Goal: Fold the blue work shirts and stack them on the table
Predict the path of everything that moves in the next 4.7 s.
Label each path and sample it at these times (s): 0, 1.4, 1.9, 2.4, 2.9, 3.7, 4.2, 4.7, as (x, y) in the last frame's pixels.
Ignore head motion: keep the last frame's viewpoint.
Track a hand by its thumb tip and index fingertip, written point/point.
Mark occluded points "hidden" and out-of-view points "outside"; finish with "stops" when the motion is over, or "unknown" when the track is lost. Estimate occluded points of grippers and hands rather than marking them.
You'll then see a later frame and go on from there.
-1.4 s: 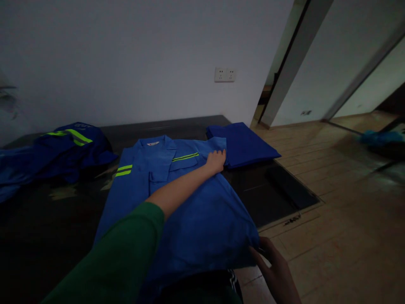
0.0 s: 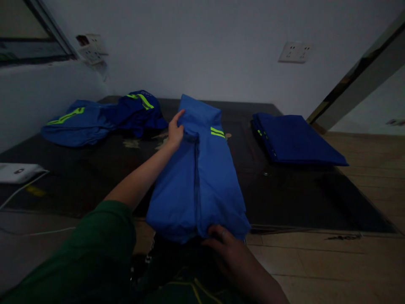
light blue short-sleeved work shirt: (197, 173) (197, 182) (197, 187) (194, 187) (196, 179) (196, 176) (198, 168) (197, 170)
left hand: (184, 126)/(185, 110) (191, 238)/(192, 239) (203, 243)/(206, 253) (179, 163)/(182, 162) (181, 144)/(187, 141) (191, 154)/(192, 156) (196, 155)/(202, 145) (199, 160)/(201, 144)
right hand: (223, 258)/(201, 247) (239, 240)/(233, 232) (238, 238)/(238, 244) (227, 183)/(223, 185) (200, 145)/(197, 146) (194, 147)/(192, 146) (212, 118)/(209, 119) (212, 121)/(214, 122)

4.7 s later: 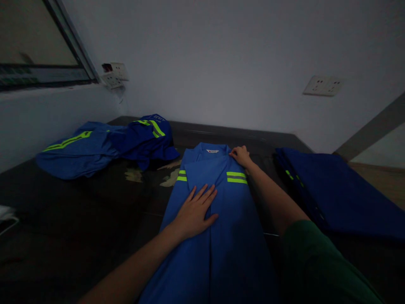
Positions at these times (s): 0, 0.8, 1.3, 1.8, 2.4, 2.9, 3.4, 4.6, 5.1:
light blue short-sleeved work shirt: (210, 221) (212, 225) (212, 231) (212, 233) (212, 232) (211, 238) (211, 238) (212, 301) outside
left hand: (217, 216)/(219, 192) (211, 205)/(212, 188) (208, 202)/(210, 198) (210, 207)/(212, 208) (213, 212)/(215, 206) (199, 255)/(207, 226) outside outside unknown
right hand: (230, 153)/(231, 155) (226, 161)/(227, 155) (218, 182)/(217, 180) (212, 185)/(215, 187) (209, 184)/(208, 174) (235, 223)/(228, 213) outside outside unknown

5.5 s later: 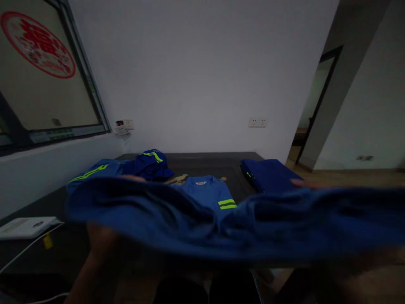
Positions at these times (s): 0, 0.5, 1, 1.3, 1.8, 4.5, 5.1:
light blue short-sleeved work shirt: (205, 213) (207, 196) (207, 214) stops

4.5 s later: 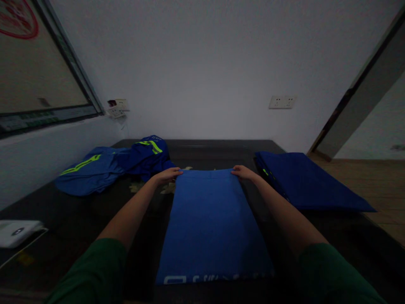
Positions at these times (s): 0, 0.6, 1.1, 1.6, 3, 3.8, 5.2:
light blue short-sleeved work shirt: (211, 224) (212, 225) (212, 225) (212, 225) (328, 161) (307, 178) (297, 177)
left hand: (186, 173)/(183, 175) (189, 179)/(190, 171) (198, 189)/(197, 179) (174, 204)/(175, 200) (288, 144)/(283, 136) (279, 174)/(274, 163) (146, 171)/(142, 161)
right hand: (231, 173)/(231, 174) (225, 177)/(224, 170) (221, 183)/(226, 176) (260, 215)/(256, 206) (371, 156)/(361, 143) (351, 188)/(345, 181) unknown

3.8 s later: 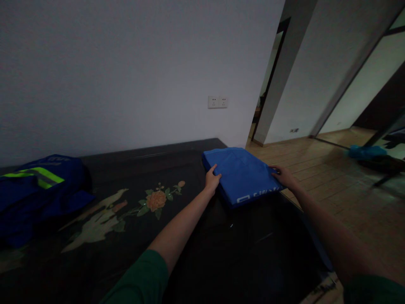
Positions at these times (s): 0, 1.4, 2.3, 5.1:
light blue short-sleeved work shirt: (242, 174) (220, 199) stops
dark blue long-sleeved work shirt with reflective stripe: (41, 193) (46, 194) (141, 236) (159, 224)
left hand: (221, 175)/(216, 164) (16, 227)/(0, 214) outside/(101, 291) unknown

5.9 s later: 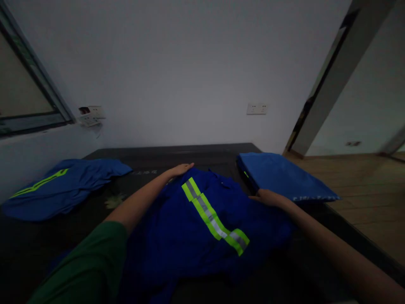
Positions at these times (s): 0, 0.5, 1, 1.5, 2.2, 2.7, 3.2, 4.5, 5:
dark blue long-sleeved work shirt with reflective stripe: (206, 224) (207, 221) (200, 240) (198, 239) (169, 146) hidden hidden (189, 172) (189, 172)
left hand: (196, 165)/(194, 173) (184, 165)/(186, 165) (184, 212)/(188, 203) (179, 212)/(177, 218) unknown
right hand: (248, 200)/(259, 206) (265, 179)/(266, 180) (278, 218)/(273, 212) (277, 209)/(281, 208) outside unknown

